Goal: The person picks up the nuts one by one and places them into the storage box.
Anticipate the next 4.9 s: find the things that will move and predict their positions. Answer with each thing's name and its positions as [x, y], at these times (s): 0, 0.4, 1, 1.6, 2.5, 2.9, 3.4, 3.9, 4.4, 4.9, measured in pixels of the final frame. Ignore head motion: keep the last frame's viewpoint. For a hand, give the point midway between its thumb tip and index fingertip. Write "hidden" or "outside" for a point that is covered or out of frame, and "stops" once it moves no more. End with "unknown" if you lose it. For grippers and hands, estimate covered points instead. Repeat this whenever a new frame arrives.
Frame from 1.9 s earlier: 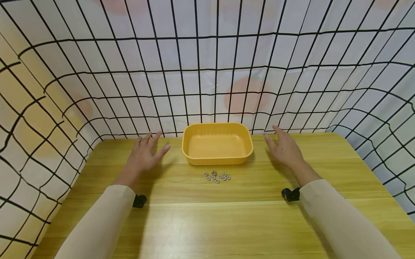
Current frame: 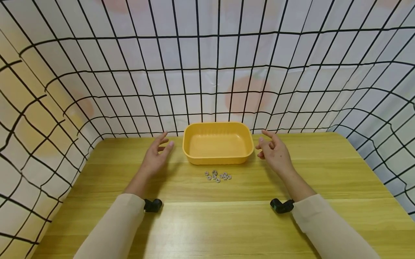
left hand: [174, 136] [178, 137] [183, 138] [188, 140] stops
right hand: [263, 133] [259, 136] [247, 150] [237, 170] [232, 177] stops

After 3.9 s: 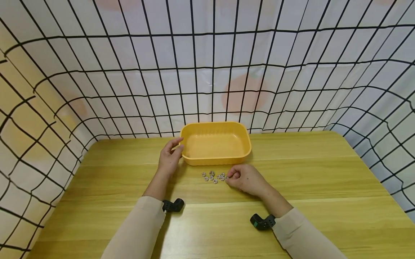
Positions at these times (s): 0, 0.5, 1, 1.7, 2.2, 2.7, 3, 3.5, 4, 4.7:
small silver hex nut: [227, 178] [227, 178] [227, 177] [225, 172] [226, 162] [225, 153] [225, 148] [225, 142] [221, 139] [219, 138]
right hand: [229, 180] [229, 180] [228, 180] [228, 175] [228, 165] [228, 155] [228, 150] [227, 144] [224, 140] [222, 140]

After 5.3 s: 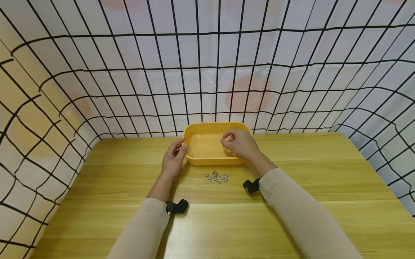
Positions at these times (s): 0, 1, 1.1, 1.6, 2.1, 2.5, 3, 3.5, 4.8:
right hand: [225, 141] [225, 137] [226, 135] [230, 132] [232, 140] [232, 148] [232, 159] [235, 165] [231, 182]

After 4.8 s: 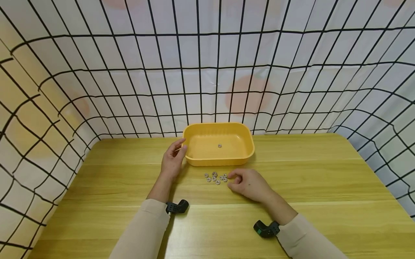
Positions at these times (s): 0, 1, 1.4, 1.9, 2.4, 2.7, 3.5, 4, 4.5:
small silver hex nut: [225, 180] [223, 181] [223, 181] [223, 180] [224, 180] [225, 177] [227, 165] [227, 155] [223, 149]
right hand: [230, 182] [226, 183] [226, 184] [225, 183] [226, 183] [227, 180] [230, 169] [230, 158] [226, 152]

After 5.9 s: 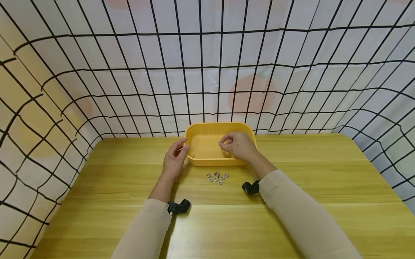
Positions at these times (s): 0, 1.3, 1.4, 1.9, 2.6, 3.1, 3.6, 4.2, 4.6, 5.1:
small silver hex nut: [220, 142] hidden hidden [221, 158] stops
right hand: [223, 145] [227, 133] [228, 134] [233, 147] [245, 165] [245, 169] [239, 174] [230, 178] [228, 178] [227, 179]

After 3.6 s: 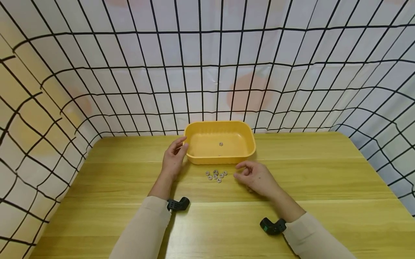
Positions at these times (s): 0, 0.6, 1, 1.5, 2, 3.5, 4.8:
small silver hex nut: [225, 173] [225, 173] [225, 173] [224, 175] [224, 176] [228, 166] [227, 142]
right hand: [237, 172] [229, 176] [227, 176] [226, 177] [226, 178] [230, 168] [229, 144]

